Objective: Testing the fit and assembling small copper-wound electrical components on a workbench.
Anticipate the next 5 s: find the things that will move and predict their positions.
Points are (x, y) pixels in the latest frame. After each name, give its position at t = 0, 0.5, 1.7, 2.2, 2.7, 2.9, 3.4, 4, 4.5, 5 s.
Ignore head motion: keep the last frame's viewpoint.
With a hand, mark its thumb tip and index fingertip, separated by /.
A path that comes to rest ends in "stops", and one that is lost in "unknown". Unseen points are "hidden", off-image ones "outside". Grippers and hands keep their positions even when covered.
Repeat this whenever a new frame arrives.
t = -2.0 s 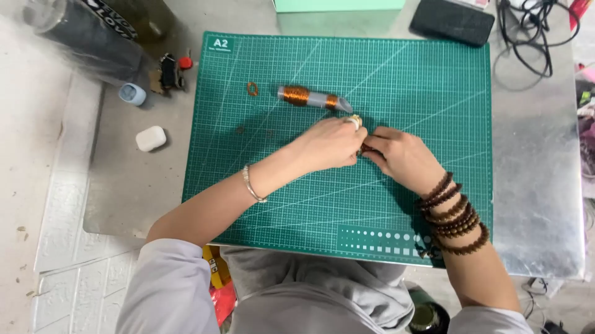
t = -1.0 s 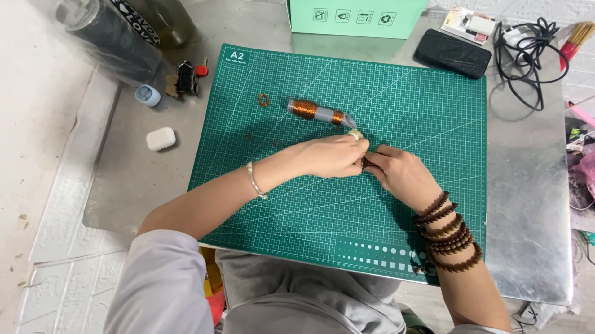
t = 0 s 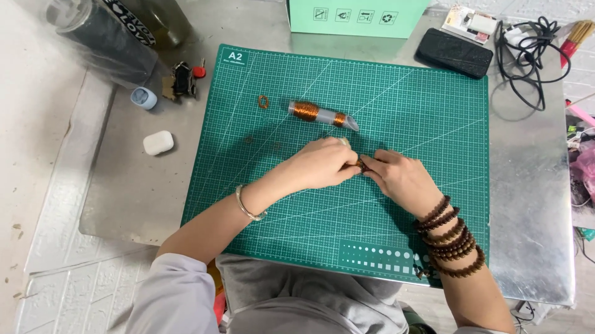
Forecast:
copper-wound motor rotor: (359, 164) (356, 167) (349, 166) (349, 165) (349, 165) (349, 165) (351, 166) (345, 165) (334, 165) (335, 158)
left hand: (354, 170)/(341, 178) (351, 167)/(343, 179) (330, 165)/(331, 162) (330, 154)/(330, 151) (309, 131)/(310, 132) (317, 133)/(318, 132) (337, 154)/(342, 155) (305, 120)/(310, 117) (348, 171)/(339, 142) (332, 169)/(334, 150)
right hand: (365, 173)/(364, 164) (364, 173)/(365, 165) (365, 174)/(365, 163) (366, 175)/(365, 165) (365, 174)/(365, 166) (366, 177)/(366, 163) (337, 158)/(332, 164) (339, 150)/(335, 151) (346, 157)/(340, 158) (359, 159)/(357, 160)

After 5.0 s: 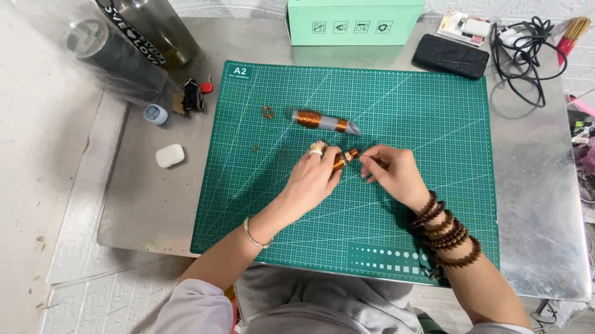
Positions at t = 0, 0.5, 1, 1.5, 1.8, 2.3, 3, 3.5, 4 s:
copper-wound motor rotor: (338, 161) (333, 154) (320, 141) (323, 151) (321, 152) (327, 159) (332, 168) (332, 171) (327, 164)
left hand: (336, 173)/(337, 154) (341, 163)/(339, 148) (332, 144)/(327, 134) (336, 158)/(332, 145) (335, 159)/(334, 151) (340, 167)/(333, 168) (345, 174)/(339, 174) (347, 177)/(339, 178) (340, 169)/(336, 168)
right hand: (362, 161)/(360, 163) (373, 155)/(368, 157) (385, 148)/(382, 152) (391, 157)/(388, 157) (398, 157)/(394, 160) (383, 147)/(382, 132) (351, 173)/(349, 173) (356, 179)/(352, 183) (369, 168)/(367, 172)

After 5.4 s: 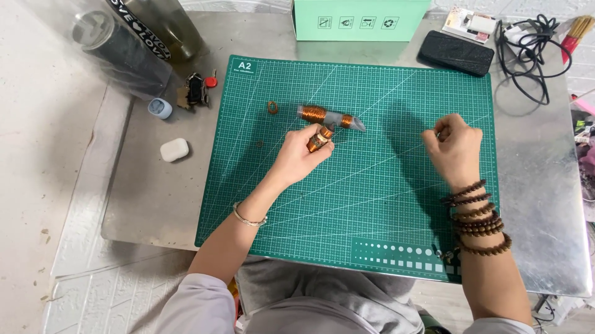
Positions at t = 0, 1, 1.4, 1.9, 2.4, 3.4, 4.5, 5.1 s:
copper-wound motor rotor: (316, 143) (339, 162) (338, 162) (341, 163) (341, 163) (342, 164) stops
left hand: (328, 148)/(326, 149) (343, 176)/(347, 150) (343, 175)/(347, 152) (348, 175)/(353, 154) (347, 174)/(350, 157) (333, 178)/(336, 158) (340, 169)/(340, 159) (339, 168)/(340, 160)
right hand: (435, 132)/(434, 134) (352, 168)/(352, 165) (366, 160)/(365, 157) (364, 163)/(365, 163) stops

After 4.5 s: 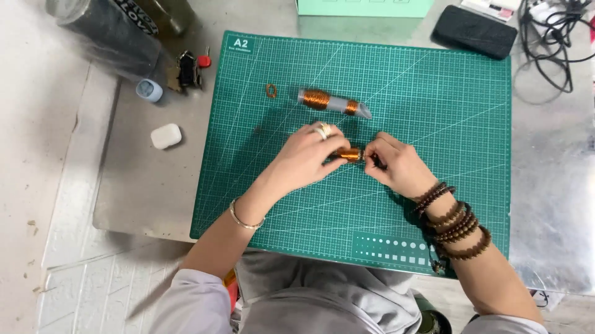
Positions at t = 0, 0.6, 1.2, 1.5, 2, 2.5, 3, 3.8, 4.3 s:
left hand: (344, 160)/(345, 148) (343, 157)/(345, 149) (342, 161)/(344, 145) (343, 158)/(341, 151) (343, 155)/(338, 153) (347, 162)/(334, 163) (353, 158)/(333, 169) (364, 168)/(359, 171) (340, 140)/(337, 144)
right hand: (365, 158)/(369, 159) (367, 155)/(368, 156) (362, 165)/(362, 154) (362, 165)/(361, 154) (357, 164)/(356, 149) (351, 170)/(350, 154) (354, 164)/(355, 149) (357, 162)/(360, 158) (357, 160)/(356, 143)

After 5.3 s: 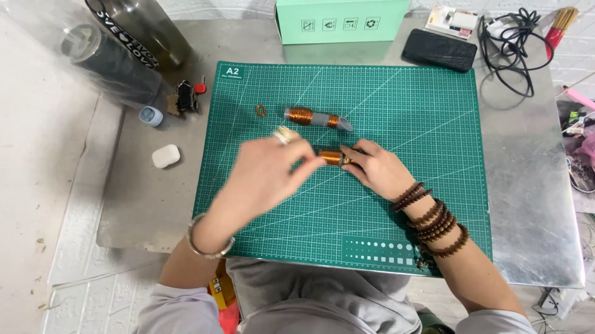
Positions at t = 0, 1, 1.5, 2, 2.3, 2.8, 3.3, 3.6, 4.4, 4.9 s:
copper-wound motor rotor: (331, 158) (342, 152) (345, 150) (345, 158) stops
left hand: (324, 163)/(309, 171) (380, 310)/(357, 288) (347, 161)/(348, 140) (345, 165)/(347, 151) (346, 168)/(350, 155) (345, 171)/(345, 156) (344, 171)/(345, 153) (344, 169)/(346, 153) (344, 168)/(345, 154) (344, 169)/(349, 149)
right hand: (344, 167)/(344, 151) (363, 144)/(360, 147) (386, 126)/(381, 139) (404, 140)/(410, 146) (377, 179)/(375, 188) (355, 161)/(354, 160) (359, 159)/(362, 165) (364, 155)/(365, 159) (397, 139)/(400, 139) (418, 130)/(424, 131)

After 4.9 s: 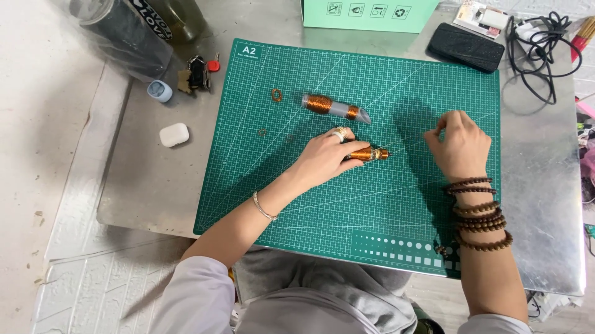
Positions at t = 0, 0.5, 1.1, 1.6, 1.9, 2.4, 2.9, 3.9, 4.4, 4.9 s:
copper-wound motor rotor: (363, 154) (363, 154) (363, 153) (360, 151) (358, 151) (355, 148) stops
left hand: (360, 163)/(367, 144) (361, 164)/(366, 143) (360, 163)/(366, 143) (357, 161)/(364, 142) (356, 161)/(363, 142) (355, 158)/(358, 142) (353, 159)/(356, 142) stops
right hand: (437, 130)/(444, 131) (464, 124)/(471, 126) (489, 119)/(502, 121) (534, 118)/(537, 123) (545, 122)/(547, 122) (364, 148)/(367, 138) (378, 148)/(378, 145) (400, 140)/(399, 141) (417, 134)/(410, 141) (378, 149)/(366, 143)

